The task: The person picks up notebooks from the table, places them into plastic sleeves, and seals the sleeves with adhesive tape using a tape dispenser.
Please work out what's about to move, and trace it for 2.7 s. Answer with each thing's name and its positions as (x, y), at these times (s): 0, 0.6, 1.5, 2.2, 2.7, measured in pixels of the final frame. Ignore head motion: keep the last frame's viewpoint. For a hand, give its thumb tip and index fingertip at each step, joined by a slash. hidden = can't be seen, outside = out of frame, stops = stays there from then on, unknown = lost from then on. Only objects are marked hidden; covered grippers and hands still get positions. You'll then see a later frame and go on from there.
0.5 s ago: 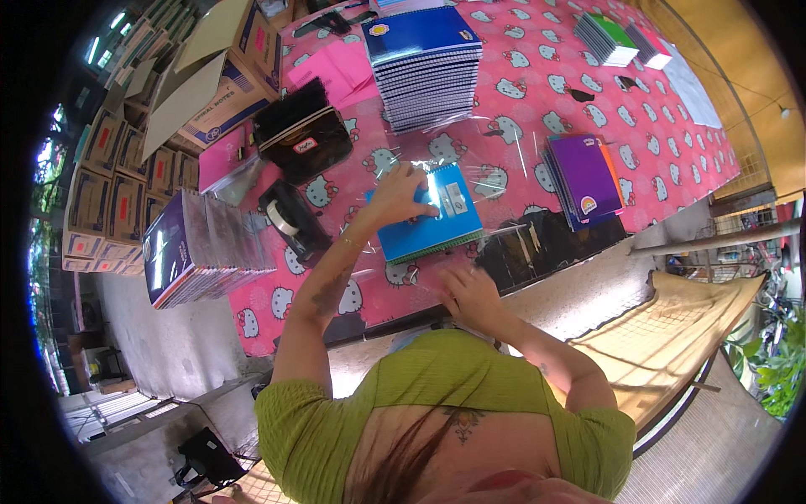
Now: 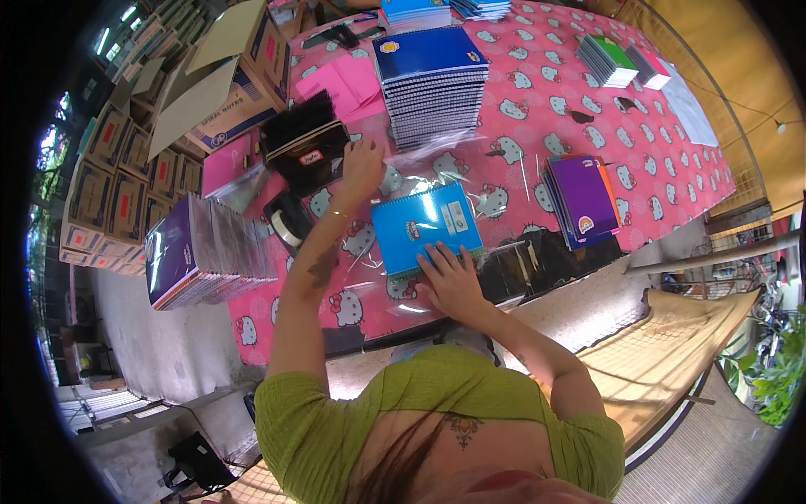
clear plastic sleeve: (431, 214) (432, 228) (425, 237) (424, 228) (428, 228)
left hand: (382, 163)/(380, 149) (417, 219)/(421, 207) (429, 245)/(429, 228) (304, 252)/(308, 250) (425, 235)/(418, 239)
right hand: (420, 288)/(422, 257) (416, 284)/(416, 252) (446, 262)/(438, 230) (451, 259)/(444, 234) (448, 263)/(443, 241)

